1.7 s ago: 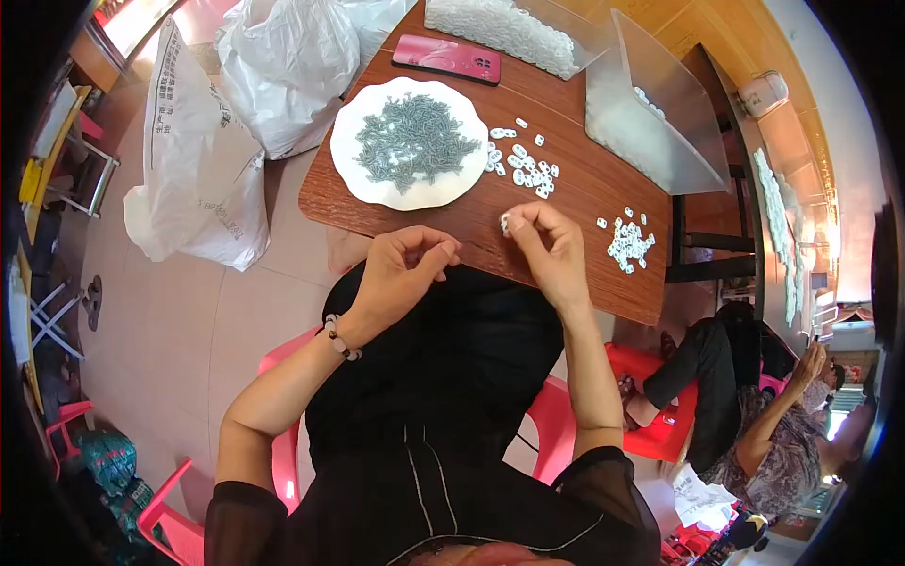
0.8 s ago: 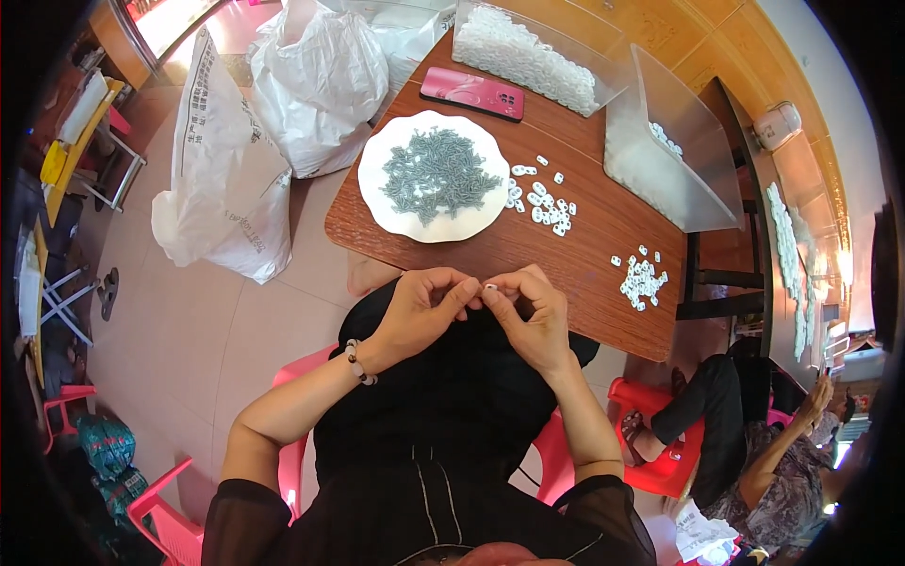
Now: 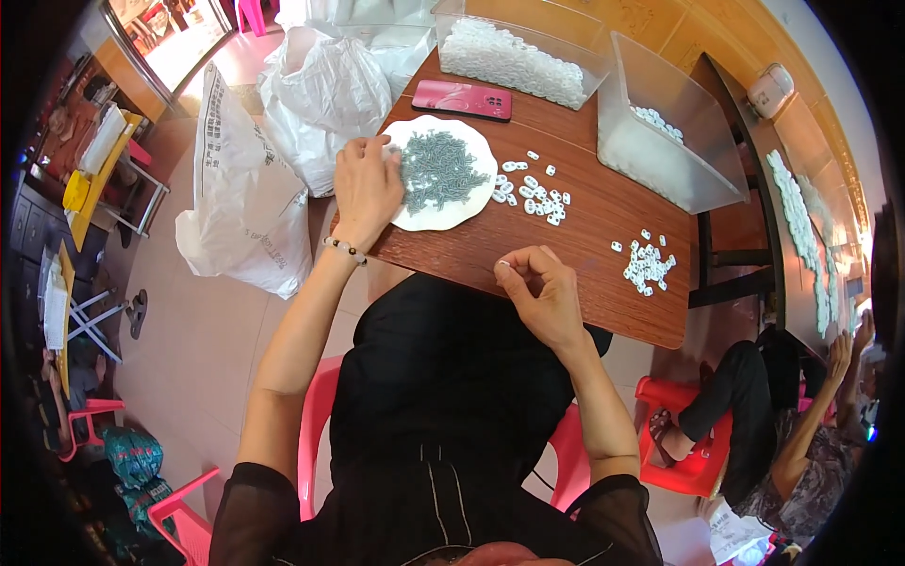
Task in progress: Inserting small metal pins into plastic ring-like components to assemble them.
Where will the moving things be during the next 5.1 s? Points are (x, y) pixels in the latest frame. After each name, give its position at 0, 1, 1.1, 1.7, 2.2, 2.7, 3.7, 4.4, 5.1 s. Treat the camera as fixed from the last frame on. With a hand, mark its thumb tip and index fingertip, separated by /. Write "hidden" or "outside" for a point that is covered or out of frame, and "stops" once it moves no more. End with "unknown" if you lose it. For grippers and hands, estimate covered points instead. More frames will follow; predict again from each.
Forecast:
left hand: (397, 160)/(389, 142) (495, 185)/(497, 165) (489, 180)/(488, 170) (444, 165)/(442, 162) (438, 173)/(432, 173) (450, 175)/(452, 178) (499, 253)/(499, 255) (500, 257)/(500, 261) (501, 260)/(499, 263)
right hand: (501, 269)/(503, 266) (500, 267)/(504, 268) (500, 264)/(504, 266) (505, 259)/(506, 260) (508, 258)/(509, 256) (510, 256)/(510, 256) (517, 263)/(512, 260) stops

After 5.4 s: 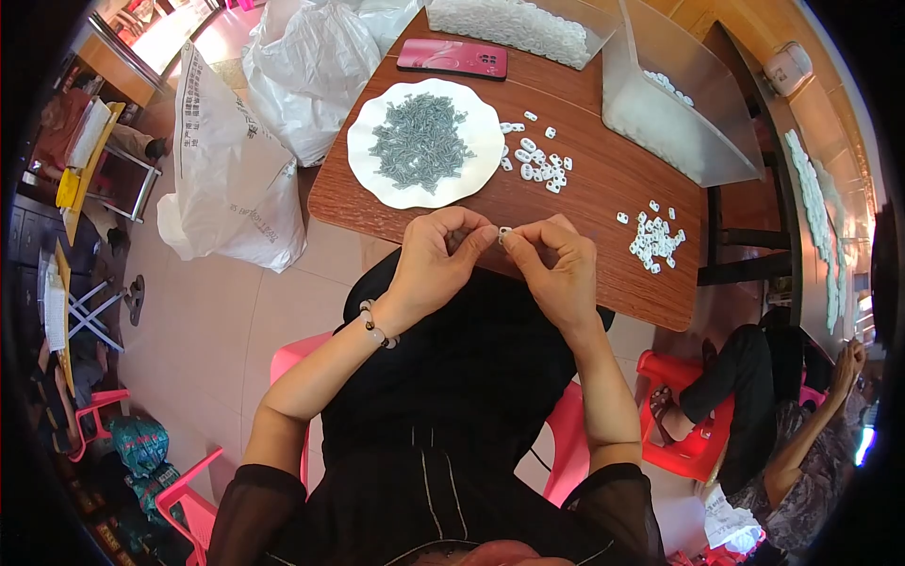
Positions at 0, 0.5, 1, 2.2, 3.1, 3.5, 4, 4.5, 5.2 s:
small white plastic ring piece: (505, 232) (503, 232) (512, 223) (501, 232) (585, 192) (601, 188) (592, 186) (567, 198) (540, 212)
white oval plastic ring piece: hidden hidden (526, 171) (526, 171) (526, 171) (527, 181) (527, 198) (528, 215) (511, 232)
small metal pin: (499, 233) (497, 233) (500, 224) (496, 233) (574, 189) (590, 183) (582, 183) (561, 194) (529, 210)
left hand: (492, 233)/(490, 235) (490, 232)/(489, 236) (488, 217)/(495, 228) (488, 226)/(491, 233) (500, 223)/(502, 217) (529, 180)/(530, 159) (523, 181)/(522, 171) (516, 207)/(530, 212) (500, 231)/(509, 227)
right hand: (510, 239)/(511, 238) (506, 238)/(508, 238) (515, 228)/(514, 233) (505, 236)/(506, 239) (587, 200)/(577, 206) (604, 194)/(594, 198) (596, 194)/(586, 197) (571, 202)/(561, 207) (544, 218)/(536, 224)

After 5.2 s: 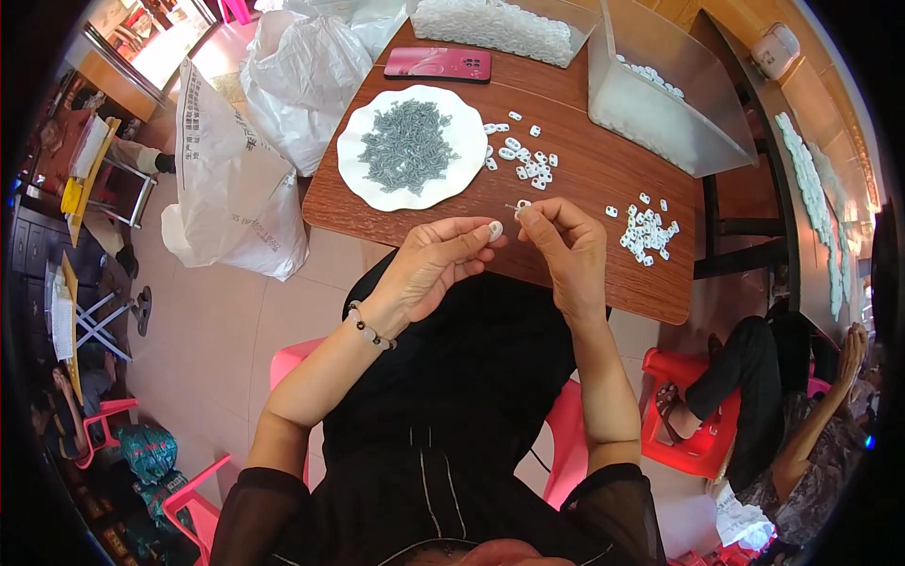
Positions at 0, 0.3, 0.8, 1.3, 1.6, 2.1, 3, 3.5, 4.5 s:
small white plastic ring piece: (522, 208) (512, 219) (501, 226) (498, 228) (491, 233) (490, 243) (496, 251) (495, 255) (486, 266)
white oval plastic ring piece: (495, 229) (478, 225) (471, 224) (474, 227) (479, 233) (480, 240) (489, 248) (488, 251) (480, 264)
small metal pin: (511, 207) (500, 218) (489, 226) (487, 231) hidden hidden hidden hidden hidden
left hand: (484, 228)/(494, 224) (469, 225)/(478, 222) (461, 225)/(472, 223) (464, 229)/(472, 227) (469, 237)/(476, 232) (469, 242)/(480, 237) (473, 237)/(485, 257) (481, 245)/(489, 256) (475, 256)/(481, 272)
right hand: (526, 214)/(519, 219) (513, 223)/(513, 232) (501, 232)/(507, 240) (498, 236)/(504, 241) (491, 241)/(499, 245) (484, 250)/(486, 230) (489, 269)/(482, 231) (484, 275)/(479, 231) (475, 281)/(465, 240)

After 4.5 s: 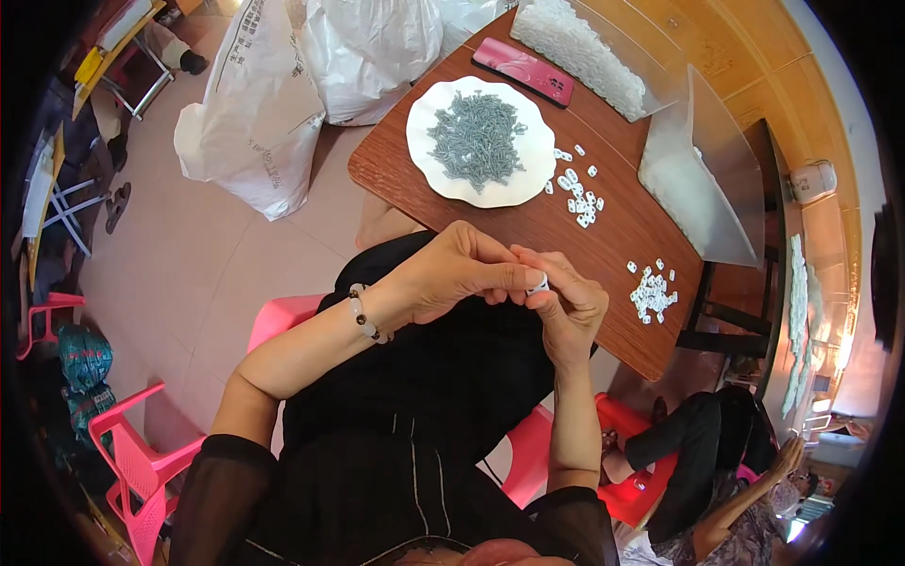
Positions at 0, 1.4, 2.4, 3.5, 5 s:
small white plastic ring piece: (539, 287) (534, 281) (529, 261) (530, 262) (527, 254)
white oval plastic ring piece: (539, 284) (534, 280) (529, 259) stops
left hand: (535, 275)/(530, 290) (524, 277)/(522, 288) (519, 249)/(527, 263) (523, 255)/(527, 274) (513, 250)/(519, 264)
right hand: (527, 298)/(523, 255) (523, 293)/(509, 259) (547, 266)/(514, 233) (530, 270)/(514, 239) (526, 259)/(523, 238)

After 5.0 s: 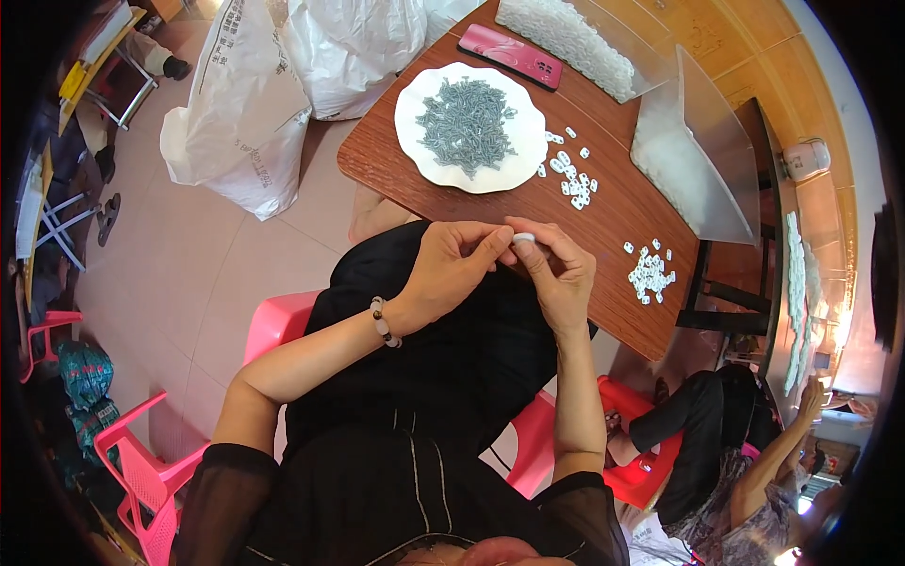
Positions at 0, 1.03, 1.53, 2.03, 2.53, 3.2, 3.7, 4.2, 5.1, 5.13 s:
small white plastic ring piece: hidden hidden hidden (566, 171) (577, 183) (564, 220) (550, 220) (560, 226) stops
left hand: (508, 234)/(515, 248) (500, 233)/(508, 246) (500, 234)/(507, 248) (498, 235)/(506, 248) (497, 240)/(505, 248) (472, 148)/(468, 134) (475, 133)/(470, 133) (534, 209)/(528, 212) (542, 223)/(535, 226) (542, 223)/(535, 226)
right hand: (522, 243)/(518, 221) (714, 161)/(717, 164) (578, 170)/(578, 160) (572, 175)/(577, 167) (578, 189)/(582, 184) (564, 224)/(567, 217) (549, 225)/(553, 217) (565, 231)/(558, 226) (561, 233)/(556, 235) (561, 233)/(556, 236)

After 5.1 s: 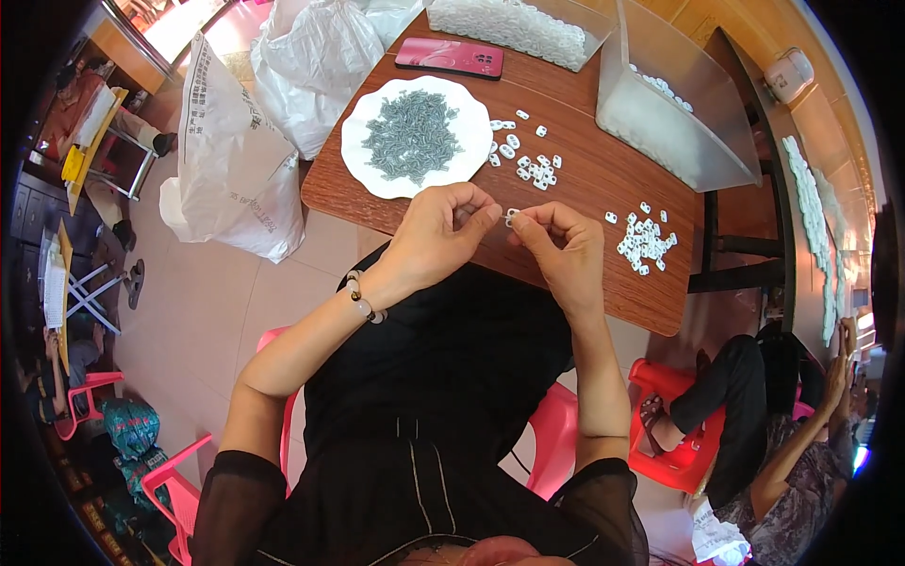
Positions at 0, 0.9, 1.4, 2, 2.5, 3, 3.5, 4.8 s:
left hand: (496, 213)/(493, 217) (494, 215)/(492, 221) (494, 215)/(490, 221) (490, 216)/(486, 222) (484, 218)/(481, 222) (484, 202)/(488, 215) (491, 211)/(493, 218) (479, 200)/(489, 221)

